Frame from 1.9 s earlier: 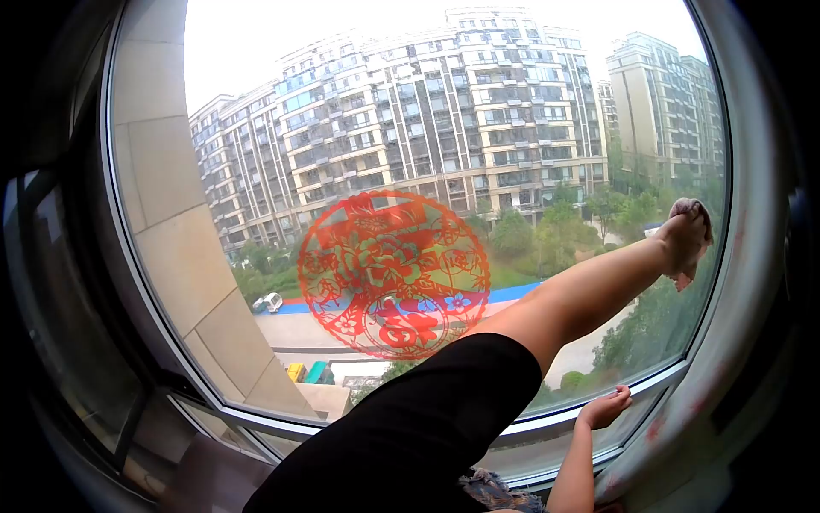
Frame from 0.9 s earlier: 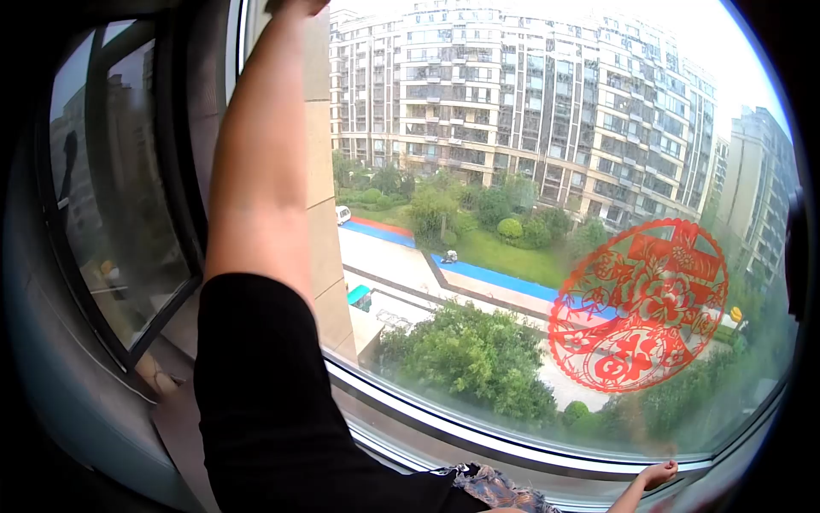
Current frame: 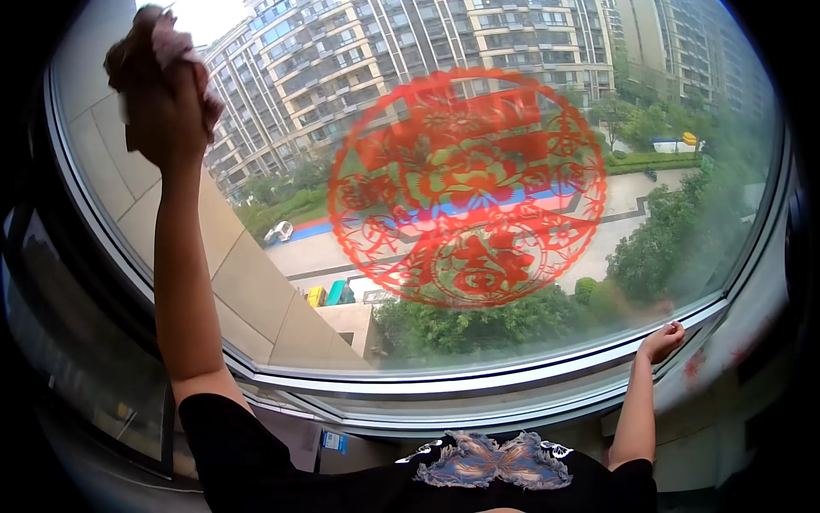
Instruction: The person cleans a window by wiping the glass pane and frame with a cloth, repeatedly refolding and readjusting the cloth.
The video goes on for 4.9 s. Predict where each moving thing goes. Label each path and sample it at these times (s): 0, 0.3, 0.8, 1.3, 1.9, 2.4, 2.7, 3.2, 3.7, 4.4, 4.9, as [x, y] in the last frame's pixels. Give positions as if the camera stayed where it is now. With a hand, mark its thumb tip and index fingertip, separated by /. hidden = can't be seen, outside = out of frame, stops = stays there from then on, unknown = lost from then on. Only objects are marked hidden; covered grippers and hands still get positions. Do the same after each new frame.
pink cleaning cloth: [164, 67] [570, 28] [672, 111] [336, 246] [192, 323] [161, 193] [258, 184] [283, 282] [571, 36] [474, 333] [150, 211]
left hand: [170, 59]/[158, 42] outside [671, 152]/[691, 107] unknown

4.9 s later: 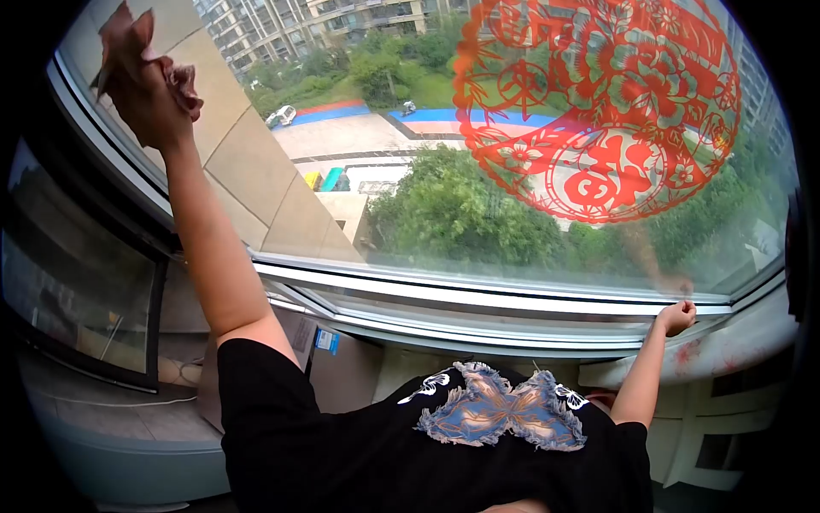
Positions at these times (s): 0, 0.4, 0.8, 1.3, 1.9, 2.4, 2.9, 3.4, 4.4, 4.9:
pink cleaning cloth: [143, 64] [402, 184] [126, 15] [647, 16] [769, 224] [643, 238] [371, 202] [457, 246] [426, 294] [302, 276]
left hand: [147, 49]/[149, 35] [444, 234]/[438, 177] unknown

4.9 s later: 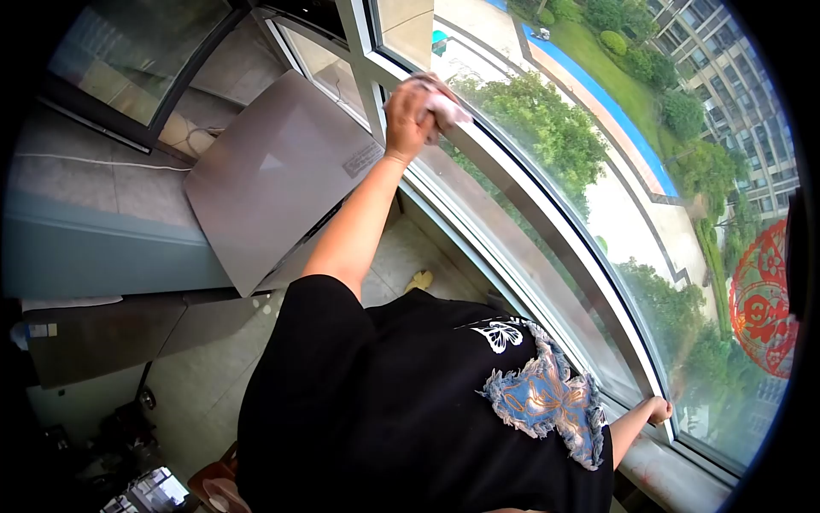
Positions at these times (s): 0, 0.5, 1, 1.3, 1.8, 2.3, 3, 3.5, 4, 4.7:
pink cleaning cloth: [436, 105] [360, 62] [441, 100] [544, 195] [628, 319] [628, 394] [655, 373] [668, 403] [674, 420] [673, 415]
left hand: [432, 110]/[429, 89] [354, 53]/[361, 46] [457, 102]/[420, 84] [562, 209]/[534, 178] [634, 330]/[633, 305] [638, 382]/[646, 375] [643, 351]/[644, 364] [641, 346]/[642, 355] stops
right hand: [665, 407]/[667, 402] [667, 405]/[661, 405] [667, 405]/[669, 403] [664, 399]/[667, 395] [623, 388]/[636, 381] [628, 415]/[633, 405] [655, 365]/[665, 386] [673, 408]/[665, 423] [681, 421]/[680, 420] [678, 415]/[679, 413]

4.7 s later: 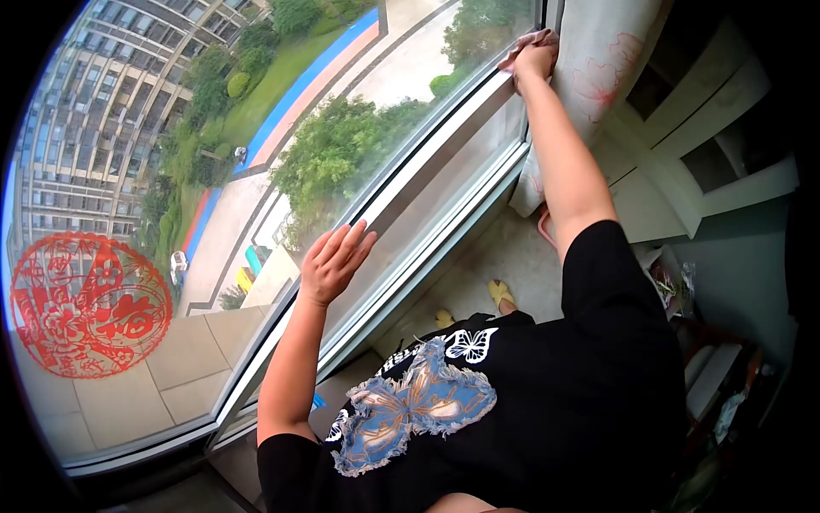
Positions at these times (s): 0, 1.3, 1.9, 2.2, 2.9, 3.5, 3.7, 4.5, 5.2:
pink cleaning cloth: [528, 51] [498, 82] [455, 133] [529, 52] hidden hidden hidden hidden hidden
left hand: [351, 245]/[371, 234] [354, 246]/[373, 231] [355, 250]/[369, 234] [358, 248]/[372, 234] [359, 248]/[370, 234] [360, 248]/[368, 238] [360, 248]/[367, 239] [232, 370]/[222, 375] [237, 365]/[228, 367]
right hand: [526, 40]/[522, 40] [506, 65]/[530, 63] [459, 112]/[499, 98] [548, 30]/[544, 25] unknown

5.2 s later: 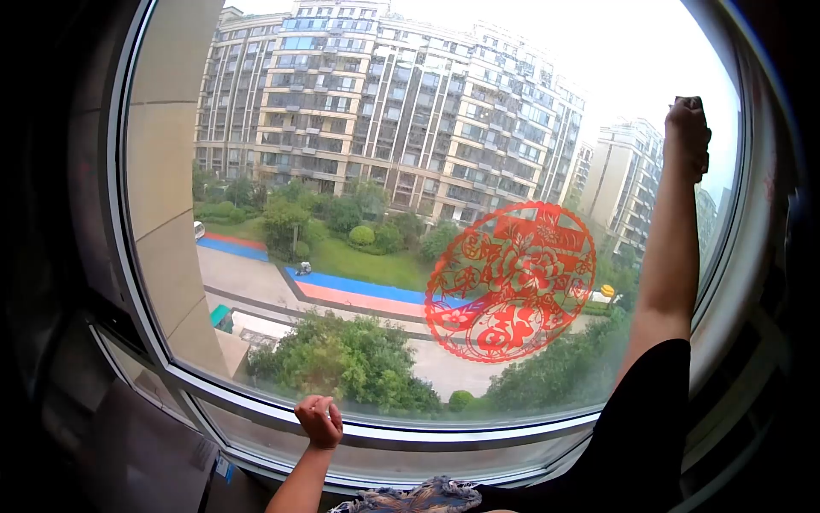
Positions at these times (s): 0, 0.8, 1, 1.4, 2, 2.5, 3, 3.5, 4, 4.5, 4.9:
pink cleaning cloth: [692, 131] outside [660, 51] [668, 106] [704, 172] [723, 244] [720, 198] [622, 149] [206, 135] [156, 84] [156, 171]
left hand: [331, 405]/[327, 398] [332, 403]/[330, 399] [333, 403]/[330, 398] [331, 404]/[329, 396] [299, 403]/[291, 398] [292, 405]/[287, 397] [303, 401]/[296, 400] [261, 386]/[252, 378] [228, 364]/[222, 357] [236, 367]/[230, 360] [235, 367]/[230, 360]
right hand: [688, 103]/[686, 105] outside [637, 24]/[639, 36] [638, 85]/[648, 92] [709, 135]/[706, 129] [719, 242]/[728, 228] [717, 186]/[712, 190] outside [213, 164]/[190, 147] [119, 76]/[124, 56] [171, 177]/[165, 170]

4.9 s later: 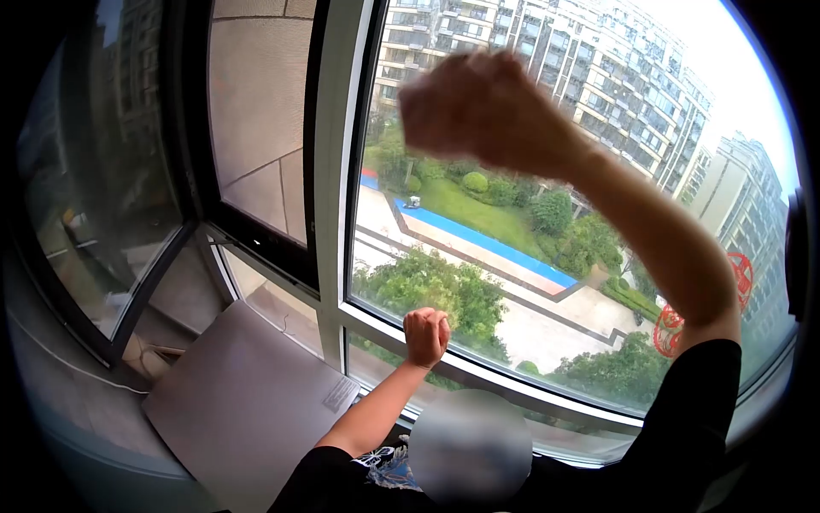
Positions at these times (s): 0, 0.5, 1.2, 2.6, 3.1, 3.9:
pink cleaning cloth: [455, 105] [610, 72] [774, 160] [767, 277] [712, 384] [727, 374]
left hand: [444, 319]/[443, 312] [443, 319]/[442, 312] [440, 318]/[439, 313] [430, 315]/[422, 309] stops
right hand: [478, 120]/[477, 111] [592, 108]/[603, 73] unknown

